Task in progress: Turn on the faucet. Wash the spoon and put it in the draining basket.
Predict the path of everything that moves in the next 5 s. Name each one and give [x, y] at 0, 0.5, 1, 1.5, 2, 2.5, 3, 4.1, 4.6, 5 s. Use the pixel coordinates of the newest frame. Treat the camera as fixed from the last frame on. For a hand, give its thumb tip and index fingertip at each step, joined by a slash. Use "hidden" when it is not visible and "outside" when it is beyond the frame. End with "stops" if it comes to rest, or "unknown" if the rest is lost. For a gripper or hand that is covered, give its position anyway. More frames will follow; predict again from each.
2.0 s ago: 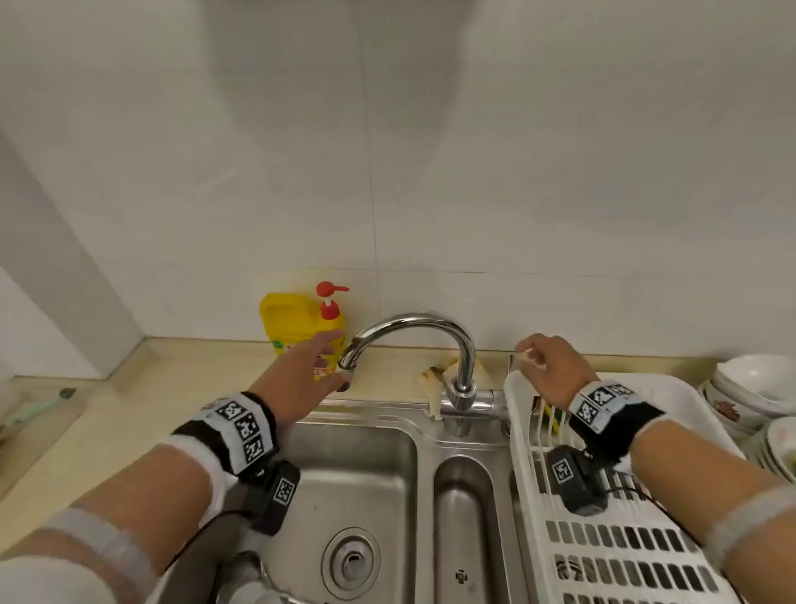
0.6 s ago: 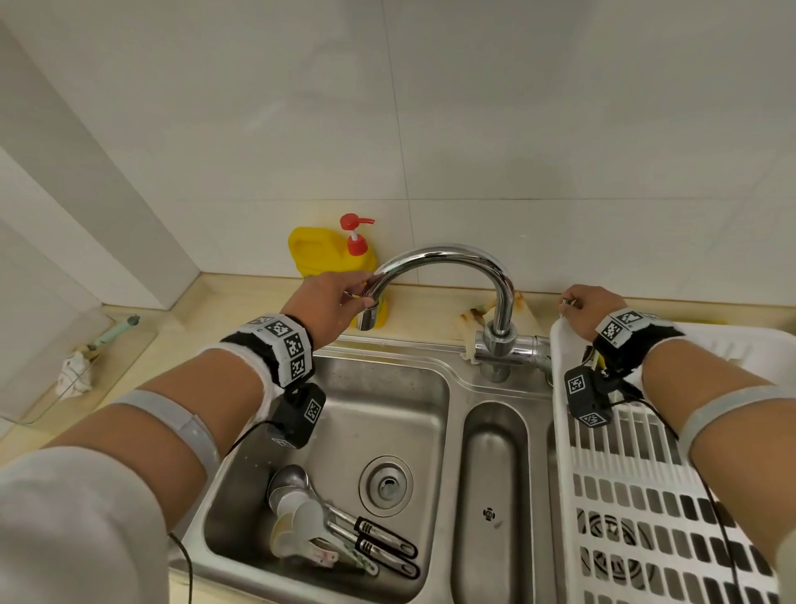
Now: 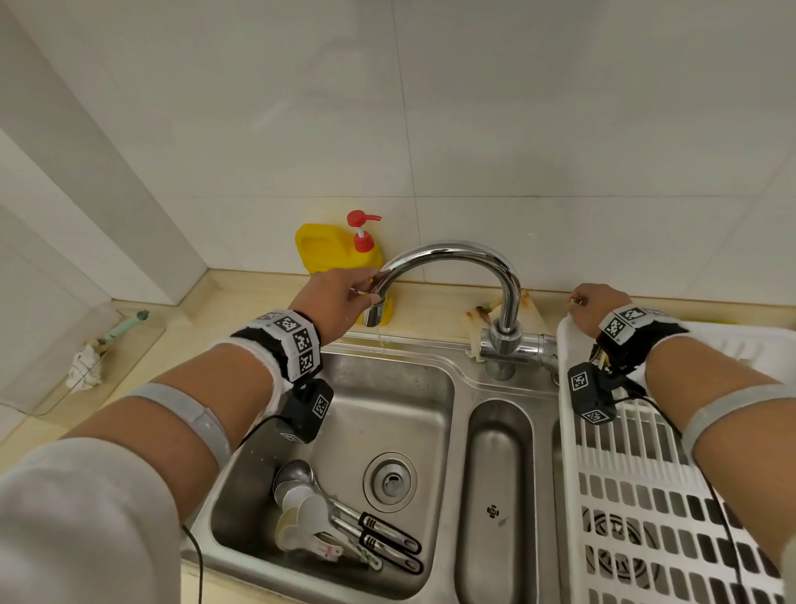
white spoon with green-patterned handle: [330, 528] [330, 528] [330, 528] [330, 528] [330, 528] [330, 528] [324, 523] [394, 388] [408, 369] [399, 362]
left hand: [376, 292]/[386, 278] [377, 294]/[384, 282] [376, 294]/[383, 286] [378, 302]/[386, 285] [336, 361]/[339, 349] [276, 450]/[285, 452] [270, 447]/[280, 448] [375, 389]/[381, 381] [387, 371]/[392, 374] [384, 355]/[386, 361]
right hand: [573, 301]/[573, 301] [575, 300]/[571, 303] [573, 300]/[569, 300] [578, 299]/[587, 284] [430, 380]/[432, 387] [341, 515]/[344, 513] [335, 539]/[341, 531] [414, 394]/[418, 389] [433, 350]/[422, 358] [428, 353]/[416, 356]

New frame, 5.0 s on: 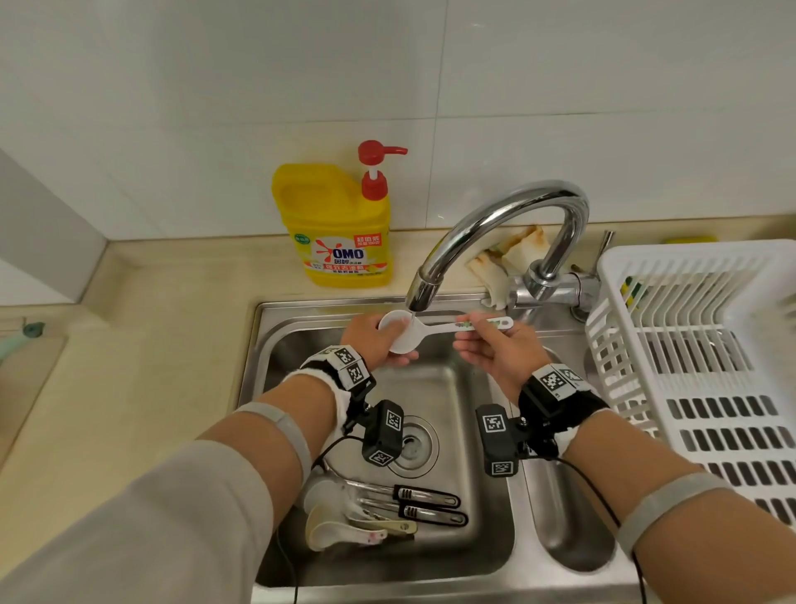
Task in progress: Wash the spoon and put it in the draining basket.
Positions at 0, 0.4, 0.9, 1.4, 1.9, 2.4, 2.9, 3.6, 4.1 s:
white spoon with green-patterned handle: [432, 329] [426, 326] [441, 328] [441, 322] [438, 323] [436, 324] [443, 319] [392, 325] [356, 326]
left hand: [409, 324]/[410, 329] [412, 329]/[403, 327] [416, 348]/[409, 330] [417, 344]/[418, 331] [419, 351]/[424, 331] [417, 322]/[414, 317] [399, 309]/[410, 309] [358, 308]/[363, 309] [319, 307]/[324, 312]
right hand: [473, 314]/[458, 320] [468, 314]/[456, 319] [470, 313]/[464, 314] [472, 303]/[457, 311] [469, 313]/[460, 319] [474, 321]/[468, 317] [484, 321]/[478, 315] [435, 326]/[434, 324] [408, 313]/[400, 321]

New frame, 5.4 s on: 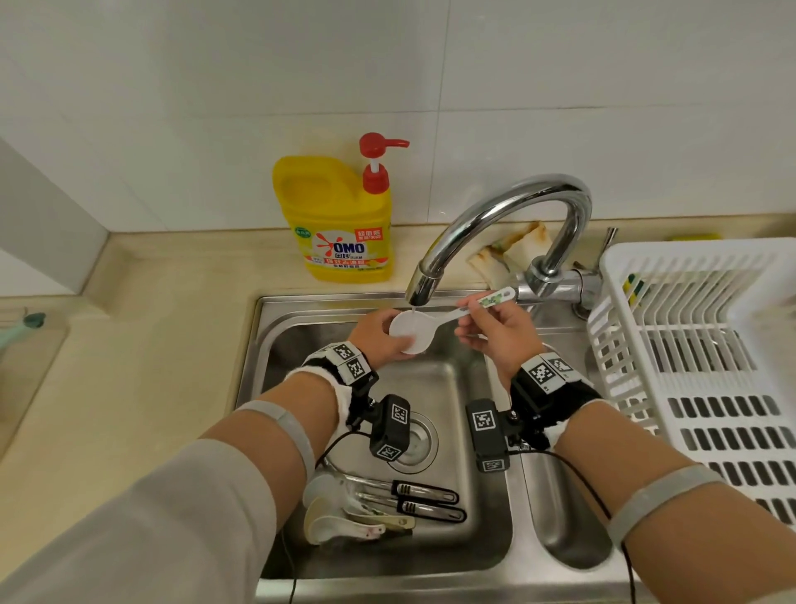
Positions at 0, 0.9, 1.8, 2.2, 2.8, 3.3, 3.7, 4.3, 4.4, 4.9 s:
white spoon with green-patterned handle: [440, 319] [429, 328] [369, 326] [356, 323] [442, 352] [707, 291] [642, 353] [647, 361] hidden hidden
left hand: [417, 345]/[412, 326] [399, 327]/[406, 330] [336, 297]/[343, 313] [328, 321]/[328, 315] [429, 339]/[425, 321] [536, 357]/[534, 365] [567, 371]/[560, 373] [542, 378]/[536, 381] [517, 383]/[513, 387] [323, 447]/[333, 450]
right hand: [471, 303]/[457, 307] [462, 308]/[450, 310] [426, 316]/[418, 317] [422, 318]/[410, 318] [447, 370]/[464, 386] [689, 306]/[697, 331] [632, 378]/[644, 375] [658, 328]/[664, 337] [649, 303]/[653, 312] [401, 482]/[401, 482]

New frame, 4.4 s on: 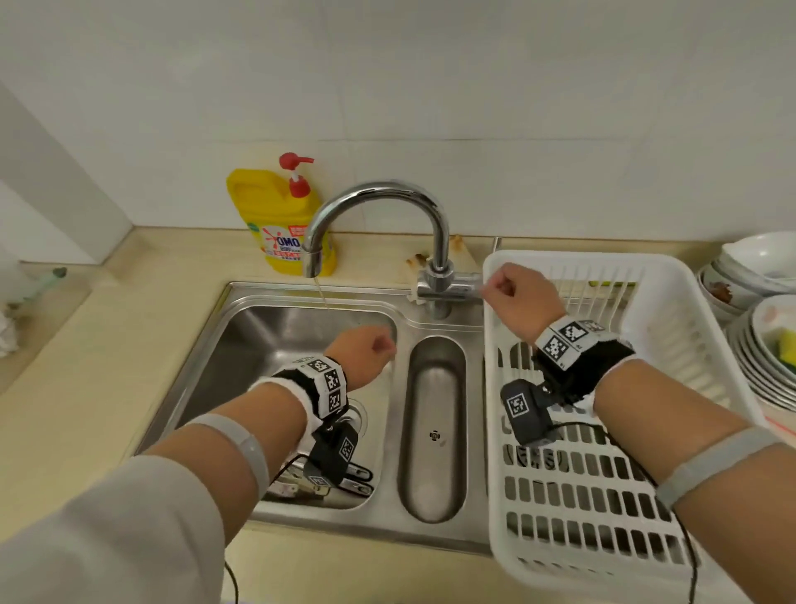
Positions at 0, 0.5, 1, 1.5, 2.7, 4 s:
short white spoon with pink flowers: [274, 488] [274, 488] [274, 488] [271, 475] [353, 315] [350, 316]
left hand: [388, 350]/[388, 355] [235, 386]/[245, 392] [217, 379]/[225, 382] [221, 372]/[229, 375] [329, 318]/[334, 310] [327, 319]/[332, 308]
right hand: [484, 287]/[489, 295] [296, 429]/[298, 431] [274, 486]/[279, 475] [272, 453]/[276, 456] [355, 292]/[346, 301] [359, 302]/[349, 304]

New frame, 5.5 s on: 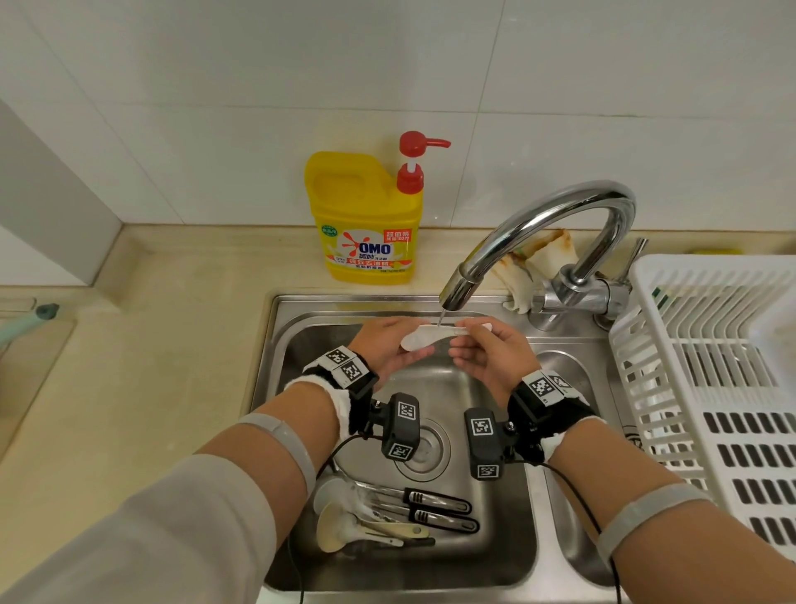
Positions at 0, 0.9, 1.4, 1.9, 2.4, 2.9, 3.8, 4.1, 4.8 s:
short white spoon with pink flowers: [440, 334] [397, 333] [420, 334] [432, 328] [457, 324] [453, 324] [573, 383] outside [749, 541]
left hand: [420, 323]/[428, 327] [379, 335]/[386, 328] [412, 326]/[411, 324] [416, 326]/[417, 319] [427, 322]/[437, 316] [429, 311]/[435, 308] [489, 391]/[489, 401] [581, 398]/[577, 406] [609, 419]/[605, 421]
right hand: [467, 325]/[457, 325] [429, 316]/[423, 325] [457, 321]/[443, 322] [466, 314]/[449, 321] [484, 317]/[474, 317] [479, 331]/[472, 327] [566, 379]/[562, 365] [759, 387]/[771, 396] [709, 525]/[700, 523]

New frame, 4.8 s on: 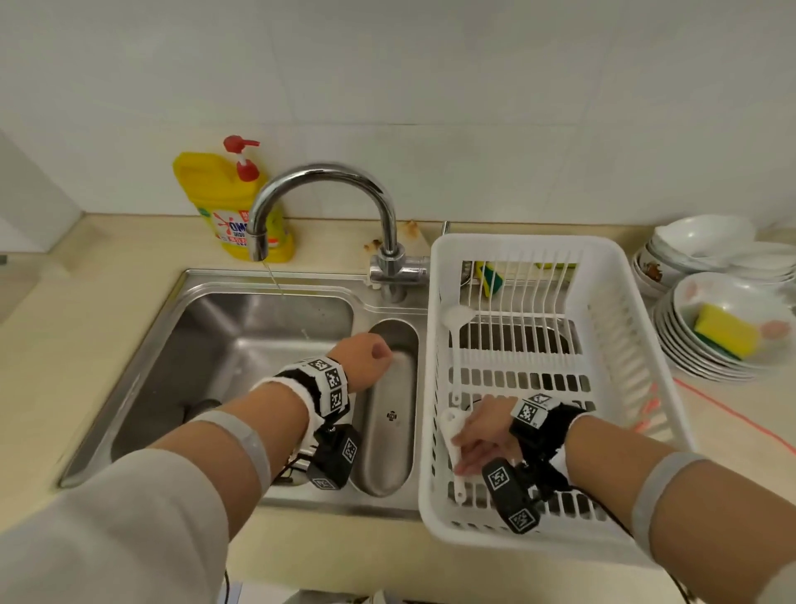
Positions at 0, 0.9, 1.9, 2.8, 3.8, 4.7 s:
small metal teaspoon: hidden hidden hidden [233, 375] [297, 300] [297, 294]
left hand: [390, 358]/[389, 361] [348, 353]/[348, 357] [157, 369]/[164, 374] [201, 348]/[208, 347] [284, 299]/[286, 299] [279, 293]/[288, 295]
right hand: [456, 447]/[463, 452] [431, 300]/[437, 315] [246, 461]/[255, 453] [256, 374]/[248, 380] [310, 303]/[308, 299] [317, 288]/[311, 290]

